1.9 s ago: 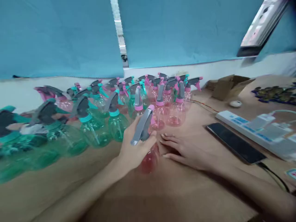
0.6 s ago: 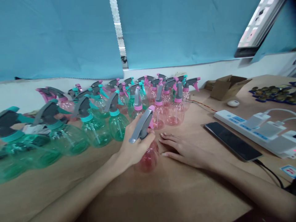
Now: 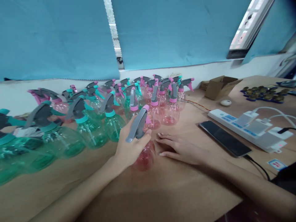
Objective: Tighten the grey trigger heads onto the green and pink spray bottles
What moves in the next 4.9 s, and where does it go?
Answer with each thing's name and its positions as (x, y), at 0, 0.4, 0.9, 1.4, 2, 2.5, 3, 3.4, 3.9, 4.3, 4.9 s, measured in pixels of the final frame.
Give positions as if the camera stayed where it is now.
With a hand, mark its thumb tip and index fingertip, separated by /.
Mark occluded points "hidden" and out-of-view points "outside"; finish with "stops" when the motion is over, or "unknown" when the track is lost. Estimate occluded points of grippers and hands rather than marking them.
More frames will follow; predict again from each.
pink spray bottle with grey trigger: (143, 145) (147, 145) (156, 143) (165, 141) (155, 138) (155, 137) (156, 138) (155, 138) (154, 138) (154, 139) (160, 139)
left hand: (149, 130)/(148, 125) (152, 128)/(151, 118) unknown
right hand: (163, 156)/(157, 141) (204, 147)/(197, 138) (214, 150)/(211, 137) (196, 157)/(188, 146) (166, 146)/(161, 138) stops

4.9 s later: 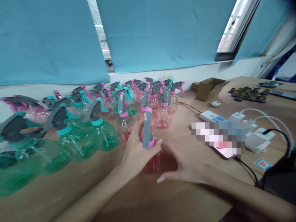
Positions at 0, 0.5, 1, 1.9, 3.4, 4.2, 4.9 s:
pink spray bottle with grey trigger: (150, 150) (157, 151) (182, 144) (182, 113) stops
left hand: (158, 140)/(150, 119) (160, 143)/(150, 119) (148, 178)/(151, 154) (167, 164)/(169, 147) (95, 201)/(106, 187) outside outside

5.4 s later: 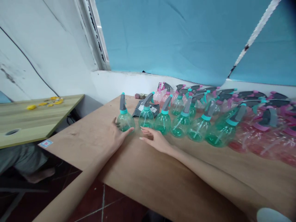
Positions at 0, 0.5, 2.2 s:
green spray bottle with grey trigger: (144, 126) (167, 148) (278, 163)
right hand: (142, 139)/(140, 127) (159, 148)/(163, 132) (282, 154)/(270, 135)

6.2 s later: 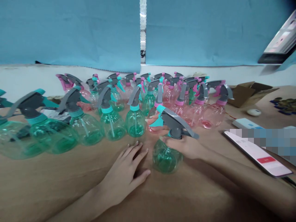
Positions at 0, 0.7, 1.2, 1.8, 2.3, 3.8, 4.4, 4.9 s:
right hand: (162, 139)/(154, 139) (162, 140)/(150, 127) (162, 139)/(151, 129) (164, 140)/(151, 120) (166, 139)/(161, 135) (163, 140)/(150, 126) (163, 140)/(150, 127) (163, 140)/(152, 134)

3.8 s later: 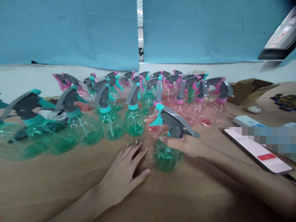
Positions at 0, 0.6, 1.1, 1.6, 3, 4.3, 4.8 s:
right hand: (162, 139)/(148, 125) (162, 139)/(148, 126) (162, 139)/(151, 133) (163, 139)/(152, 134) (163, 140)/(155, 136) (163, 140)/(150, 126) (155, 143)/(146, 122)

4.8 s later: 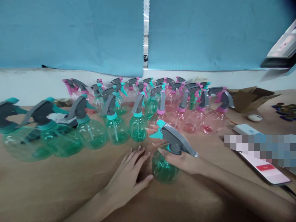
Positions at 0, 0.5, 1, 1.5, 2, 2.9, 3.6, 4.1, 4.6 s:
green spray bottle with grey trigger: (167, 160) (127, 181) outside outside outside stops
green spray bottle with grey trigger: (22, 141) (22, 141) (22, 141) (22, 141) (25, 150) outside (123, 179) (176, 160) (174, 158)
left hand: (150, 176)/(150, 154) (129, 212)/(118, 172) outside outside outside outside (121, 211)/(119, 169) (181, 193)/(165, 150) (167, 194)/(162, 153)
right hand: (160, 151)/(152, 131) (114, 176)/(101, 151) unknown

